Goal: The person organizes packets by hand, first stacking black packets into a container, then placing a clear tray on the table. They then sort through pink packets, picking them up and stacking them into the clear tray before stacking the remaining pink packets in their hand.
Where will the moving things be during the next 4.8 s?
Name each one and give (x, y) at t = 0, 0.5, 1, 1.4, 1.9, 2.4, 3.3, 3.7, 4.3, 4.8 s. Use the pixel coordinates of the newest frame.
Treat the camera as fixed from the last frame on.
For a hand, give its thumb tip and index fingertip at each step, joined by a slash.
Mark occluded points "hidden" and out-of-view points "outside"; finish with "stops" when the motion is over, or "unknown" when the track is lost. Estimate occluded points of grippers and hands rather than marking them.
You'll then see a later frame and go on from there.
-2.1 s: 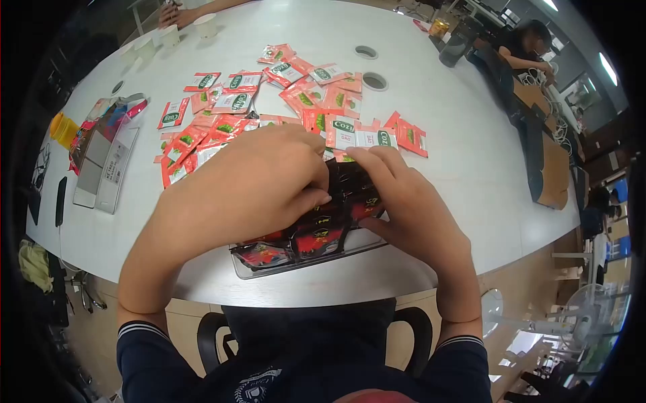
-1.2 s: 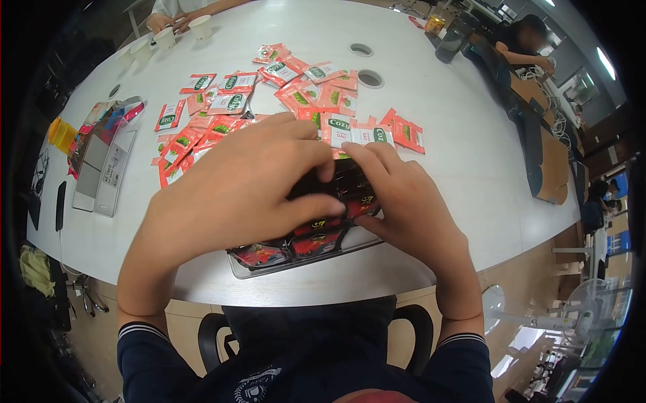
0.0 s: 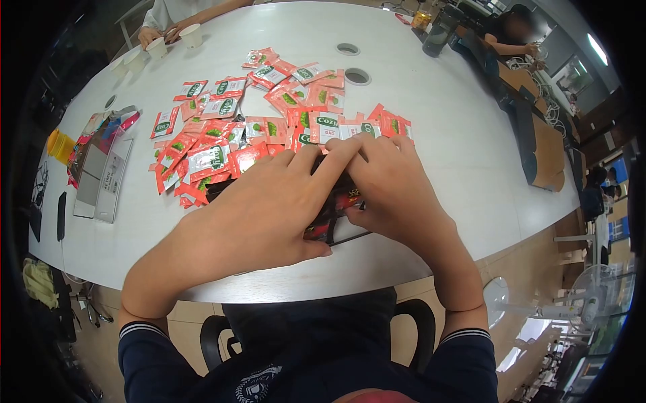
clear container of black packets: (323, 217) (321, 215) (320, 213) (297, 210) stops
small stack of black coffee packets: hidden hidden hidden hidden (242, 121) (236, 128) (308, 37) (301, 42) (295, 16) (301, 54)
left hand: (317, 240)/(355, 145) (314, 239)/(350, 144) (318, 243)/(353, 134) (243, 106)/(243, 79) (243, 135)/(254, 111) (223, 143)/(221, 124) (309, 59)/(297, 7) (293, 74)/(309, 6) (286, 20)/outside (319, 61)/(309, 12)
right hand: (355, 199)/(342, 161) (354, 197)/(342, 162) (351, 206)/(338, 155) (405, 171)/(405, 107) (400, 149)/(404, 119) (403, 146)/(408, 119) (353, 31)/(358, 22) (328, 36)/(348, 25) (304, 57)/(301, 44) (316, 55)/(323, 40)

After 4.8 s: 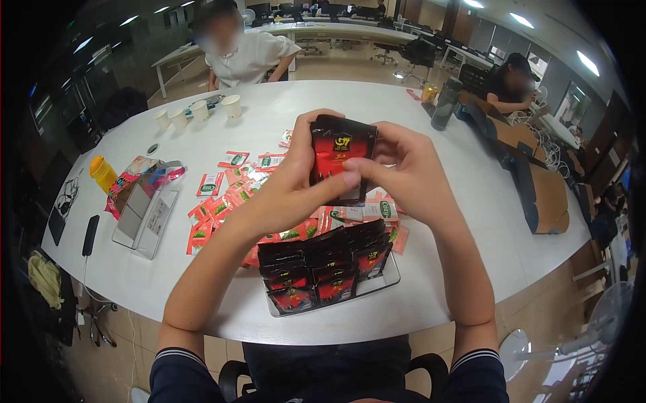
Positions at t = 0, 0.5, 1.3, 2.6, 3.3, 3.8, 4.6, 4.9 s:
small stack of black coffee packets: (340, 159) (351, 154) (356, 158) (383, 253) (369, 273) (366, 274) (354, 282) (354, 282)
left hand: (352, 168)/(344, 126) (354, 176)/(348, 128) (351, 168)/(352, 127) (311, 148)/(317, 82) (288, 120)/(317, 88) (275, 118)/(312, 88) (280, 106)/(307, 82) (278, 111)/(312, 84)
right hand: (350, 161)/(353, 147) (367, 148)/(362, 128) (378, 147)/(370, 135) (408, 233)/(405, 224) (383, 260)/(380, 251) (376, 273)/(357, 230) (358, 260)/(351, 233) (341, 252)/(344, 248)

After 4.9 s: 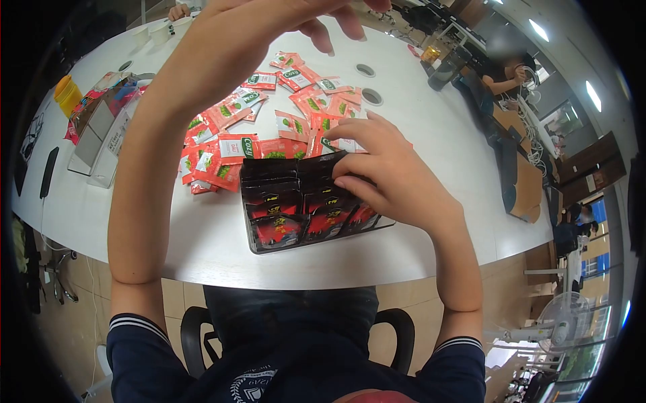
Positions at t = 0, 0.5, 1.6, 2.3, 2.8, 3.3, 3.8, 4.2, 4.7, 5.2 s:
clear container of black packets: (315, 204) (315, 204) (315, 204) (315, 204) (315, 204) (322, 201) (323, 200) (434, 254) (484, 196) (483, 192)
left hand: outside outside outside outside outside (304, 246)/(326, 153) (251, 245)/(218, 145) (185, 231)/(171, 173) (224, 244)/(213, 194) (332, 204)/(393, 212)
right hand: (345, 180)/(349, 175) (342, 181)/(350, 179) (349, 176)/(352, 173) (353, 186)/(361, 179) (352, 198)/(360, 189) (406, 169)/(400, 134) (383, 258)/(400, 151) (453, 299)/(498, 239) (480, 226)/(519, 222) (251, 342)/(234, 297)

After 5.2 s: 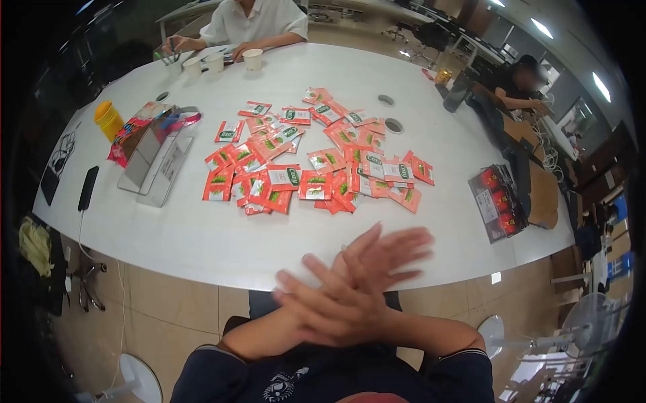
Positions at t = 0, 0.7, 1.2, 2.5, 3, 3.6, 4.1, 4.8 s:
clear plastic tray: (155, 165) (155, 165) (258, 217) (352, 226) stops
pink Cozy tea packet: (316, 185) (316, 185) (316, 185) (310, 189) (317, 152) (283, 129) (305, 140) (320, 140)
pink Cozy tea packet: (326, 160) (326, 160) (326, 160) (326, 160) (324, 159) (322, 157) (337, 140) (347, 129)
left hand: (368, 219)/(414, 224) (156, 191)/(107, 186) (223, 271)/(183, 185) (299, 190)/(311, 168) (307, 157)/(305, 150) (282, 134)/(287, 124) (306, 142)/(309, 131) (320, 145)/(315, 128)
right hand: (301, 333)/(291, 293) (480, 219)/(481, 210) (482, 213)/(480, 207) (332, 187)/(319, 174) (337, 147)/(335, 144) (340, 182)/(330, 163) (345, 130)/(347, 126) (342, 139)/(361, 147)

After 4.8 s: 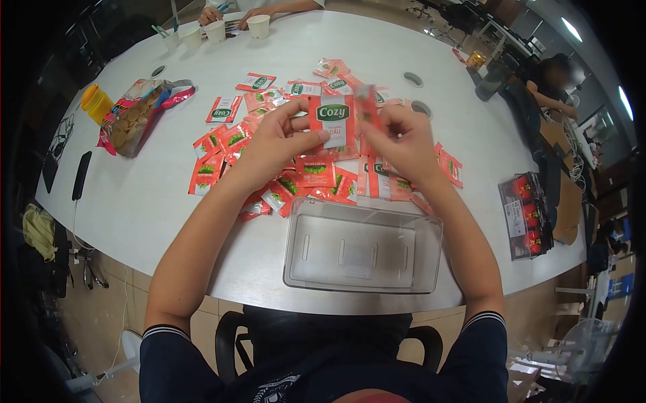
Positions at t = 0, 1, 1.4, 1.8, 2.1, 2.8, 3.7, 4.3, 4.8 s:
pink Cozy tea packet: (332, 122) (316, 110) (309, 103) (321, 117) (340, 129) (309, 105) (313, 103) (326, 124) (328, 122)
pink Cozy tea packet: (365, 113) (320, 110) (313, 101) (324, 115) hidden hidden hidden hidden hidden
pink Cozy tea packet: (316, 171) (315, 168) (337, 134) (351, 114) (343, 129) (311, 104) (315, 101) (327, 123) hidden
pink Cozy tea packet: (341, 185) (341, 185) (341, 185) (341, 185) (341, 185) (339, 167) (352, 142) (364, 113) (349, 108)
left hand: (328, 134)/(324, 109) (306, 113)/(311, 107) (300, 109)/(304, 102) (325, 127)/(327, 110) (333, 143)/(334, 123) (307, 114)/(306, 96) (309, 118)/(310, 99) (328, 135)/(321, 112) (333, 132)/(327, 106)
right hand: (359, 127)/(383, 139) (333, 191)/(326, 170) (364, 140)/(356, 131) (349, 136)/(347, 144) (336, 155)/(352, 159) (350, 182)/(353, 175) (357, 141)/(358, 122) (379, 106)/(376, 95) (352, 127)/(363, 143)

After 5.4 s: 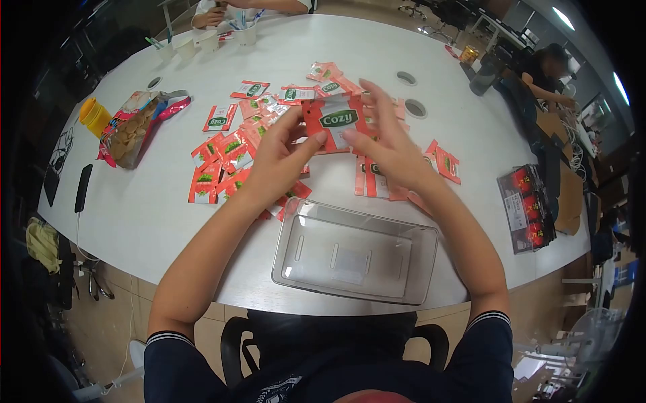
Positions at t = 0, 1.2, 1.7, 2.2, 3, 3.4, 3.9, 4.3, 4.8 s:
pink Cozy tea packet: (331, 124) (329, 153) (330, 156) (304, 225) (305, 229) (307, 229) (317, 229) stops
pink Cozy tea packet: (338, 123) (329, 153) (330, 156) (304, 228) (305, 236) (307, 236) (317, 235) stops
left hand: (325, 136)/(322, 110) (324, 172)/(321, 138) (327, 173)/(326, 137) (298, 321)/(289, 190) (326, 309)/(279, 209) stops
right hand: (345, 131)/(360, 88) (329, 170)/(332, 135) (346, 148)/(346, 141) (334, 228)/(336, 227) (322, 235)/(300, 197) (321, 243)/(300, 186) (358, 254)/(368, 235) (339, 258)/(356, 243) (330, 255)/(368, 253)

